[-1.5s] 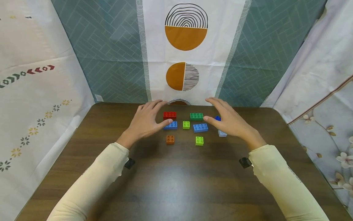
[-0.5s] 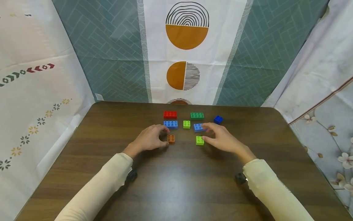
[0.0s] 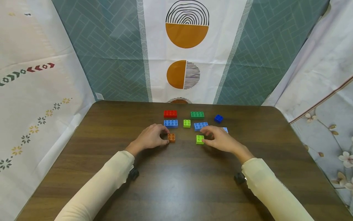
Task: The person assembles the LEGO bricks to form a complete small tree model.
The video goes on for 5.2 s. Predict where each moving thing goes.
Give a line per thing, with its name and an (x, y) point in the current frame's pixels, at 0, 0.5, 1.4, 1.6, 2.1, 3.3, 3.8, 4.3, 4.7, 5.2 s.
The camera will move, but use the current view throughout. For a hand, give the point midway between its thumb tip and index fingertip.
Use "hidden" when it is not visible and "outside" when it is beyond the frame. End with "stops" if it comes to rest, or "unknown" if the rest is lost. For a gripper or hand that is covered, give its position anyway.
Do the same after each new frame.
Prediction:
small orange brick: (172, 138) (174, 138) (182, 140) (182, 142) (184, 147) stops
small lime green brick: (200, 139) (200, 140) (188, 136) (187, 138) (184, 141) stops
left hand: (167, 138) (169, 139) (178, 140) (179, 142) stops
right hand: (200, 137) (200, 140) (189, 136) (187, 138) (184, 141) (184, 142) (184, 142) (184, 142) (186, 140) (209, 125)

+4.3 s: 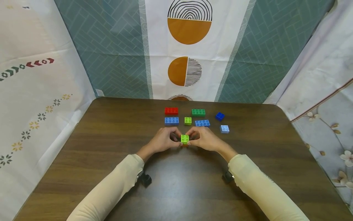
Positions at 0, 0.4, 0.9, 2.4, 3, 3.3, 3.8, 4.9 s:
small pale blue brick: (224, 129) (224, 129) (224, 129) (215, 128) (201, 131) (193, 135) (189, 136) (186, 136)
right hand: (185, 140) (187, 138) (211, 123) (215, 128) (201, 130) (192, 135) (187, 137) (184, 137)

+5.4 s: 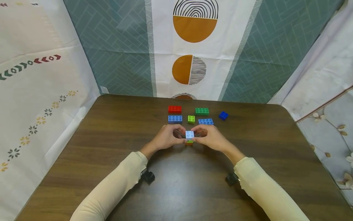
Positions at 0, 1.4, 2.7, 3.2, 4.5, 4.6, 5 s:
long blue brick: (175, 119) (175, 119) (176, 119) (176, 119) (182, 130) stops
left hand: (184, 138) (184, 135) (176, 117) (176, 119) (184, 131) stops

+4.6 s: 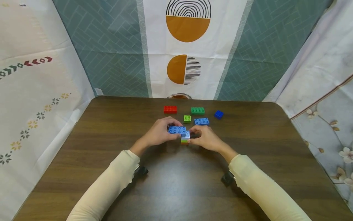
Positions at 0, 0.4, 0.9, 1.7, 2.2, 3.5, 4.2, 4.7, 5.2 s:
long blue brick: (202, 122) (202, 122) (202, 122) (202, 122) (202, 122) (202, 123) (199, 127) (196, 131) (196, 131)
right hand: (186, 137) (186, 137) (186, 137) (186, 137) (194, 130) (199, 122) (196, 127) (193, 132) (192, 132)

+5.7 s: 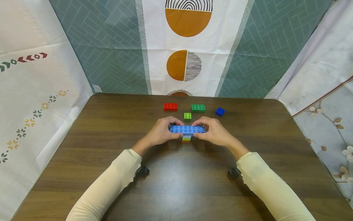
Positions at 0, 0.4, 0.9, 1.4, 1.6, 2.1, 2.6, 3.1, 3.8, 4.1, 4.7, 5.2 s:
long dark green brick: (199, 108) (199, 108) (199, 108) (199, 108) (199, 108) (199, 108) (198, 108) (199, 108) (199, 112) (195, 117) (186, 126) (185, 127)
right hand: (192, 131) (192, 131) (192, 131) (201, 112) (200, 104) (197, 105) (198, 107) (199, 107) (199, 113) (195, 118) (186, 127) (184, 128)

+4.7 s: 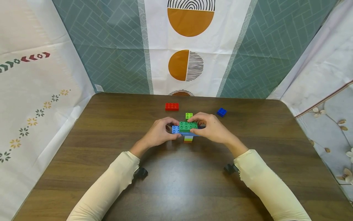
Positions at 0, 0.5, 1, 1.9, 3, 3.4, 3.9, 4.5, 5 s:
right hand: (187, 127) (185, 128) (186, 128) (188, 128) (187, 128) (188, 129) (187, 129) (191, 125) (214, 106)

